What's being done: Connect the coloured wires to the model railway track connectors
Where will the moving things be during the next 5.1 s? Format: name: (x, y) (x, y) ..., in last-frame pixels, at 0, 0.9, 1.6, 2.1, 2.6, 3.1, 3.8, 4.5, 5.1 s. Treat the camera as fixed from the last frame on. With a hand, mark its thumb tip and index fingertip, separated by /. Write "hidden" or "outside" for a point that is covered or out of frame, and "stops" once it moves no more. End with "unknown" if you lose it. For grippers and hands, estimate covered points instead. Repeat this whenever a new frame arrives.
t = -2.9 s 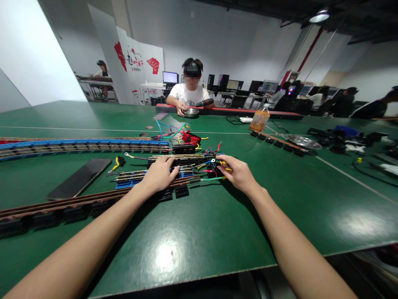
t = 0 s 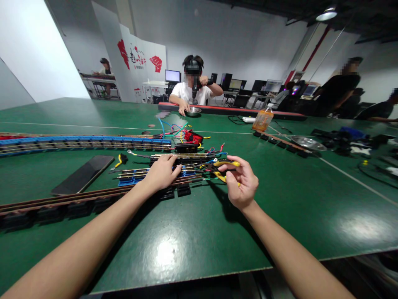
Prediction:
yellow-handled pliers: (224, 169) (205, 179) (219, 168) (229, 196) (230, 197) (227, 196) (217, 196) (228, 196) (230, 158)
green wire with yellow ring terminal: (213, 178) (213, 178) (213, 178) (213, 178) (213, 178) (213, 178) (221, 171) (221, 178) (221, 178)
left hand: (181, 165)/(178, 158) (181, 164)/(178, 158) (181, 165)/(178, 157) (181, 165)/(178, 157) (181, 165)/(177, 157) (181, 165)/(178, 157) (181, 165)/(178, 157) (180, 163)/(178, 159) (184, 165)/(180, 167)
right hand: (228, 172)/(228, 158) (211, 190)/(195, 185) (221, 173)/(221, 159) (237, 205)/(241, 188) (239, 210)/(243, 193) (230, 205)/(228, 191) (225, 215)/(214, 206) (229, 202)/(237, 191) (236, 162)/(241, 148)

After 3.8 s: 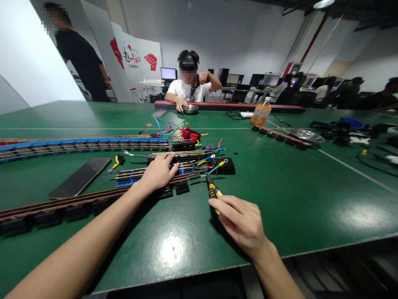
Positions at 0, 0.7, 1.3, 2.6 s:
yellow-handled pliers: (214, 193) (225, 193) (225, 154) (196, 175)
left hand: (178, 163)/(175, 156) (177, 161)/(174, 157) (181, 164)/(177, 165) (180, 164)/(177, 161)
right hand: (222, 211)/(210, 203) (227, 198)/(234, 187) (232, 157)/(236, 143) (194, 194)/(184, 189)

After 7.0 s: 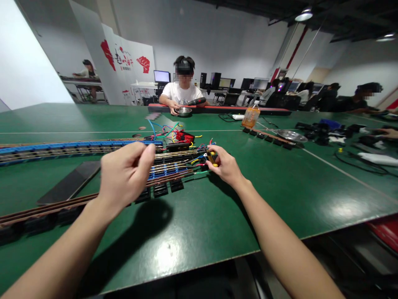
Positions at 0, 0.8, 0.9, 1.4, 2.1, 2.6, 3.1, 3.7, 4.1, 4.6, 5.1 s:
yellow-handled pliers: (212, 157) (216, 151) (216, 150) (220, 150) (216, 148) (212, 158) (215, 154) (218, 149) (215, 150) (215, 148) (162, 145)
right hand: (208, 162)/(207, 150) (213, 153)/(218, 145) (215, 153)/(219, 144) (223, 152)/(223, 142) (214, 152)/(215, 140) (212, 161)/(202, 153) (211, 158)/(209, 148) (215, 149)/(222, 142) (214, 154)/(215, 143) (221, 151)/(219, 138) (169, 144)/(173, 133)

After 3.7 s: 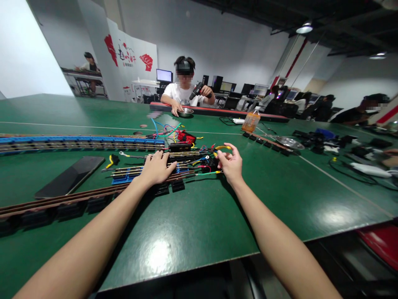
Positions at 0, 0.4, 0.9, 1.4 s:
yellow-handled pliers: (220, 151) (217, 153) (217, 150) (167, 144)
right hand: (218, 152)/(224, 145) (215, 156)/(217, 145) (223, 153)/(222, 141) (174, 144)/(178, 133)

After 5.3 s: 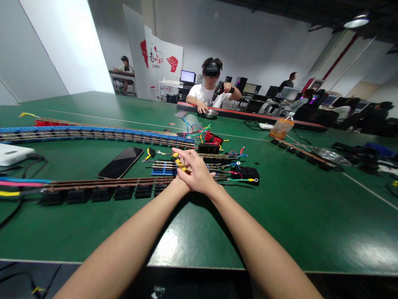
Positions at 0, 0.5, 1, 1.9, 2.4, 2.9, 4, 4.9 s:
yellow-handled pliers: (178, 160) (182, 159) (203, 152) (248, 174) (238, 180) (234, 177) (253, 173) (260, 196)
right hand: (181, 169)/(172, 150) (184, 168)/(178, 149) (203, 162)/(213, 143) (251, 180)/(259, 165) (238, 184)/(232, 178) (237, 185)/(229, 183) (265, 177)/(270, 164) (263, 199)/(262, 187)

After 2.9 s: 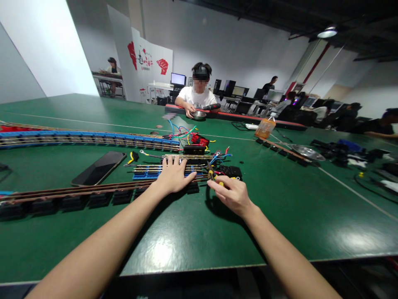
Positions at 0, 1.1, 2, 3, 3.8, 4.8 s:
yellow-handled pliers: (214, 177) (231, 172) (236, 194) (224, 192) (240, 187) (224, 178)
green wire with yellow ring terminal: (222, 179) (222, 179) (222, 179) (228, 174) (227, 177) hidden
right hand: (217, 185)/(209, 184) (241, 175)/(246, 163) (239, 198)/(237, 186) (230, 205)/(225, 196) (248, 191)/(252, 179) (218, 180)/(216, 173)

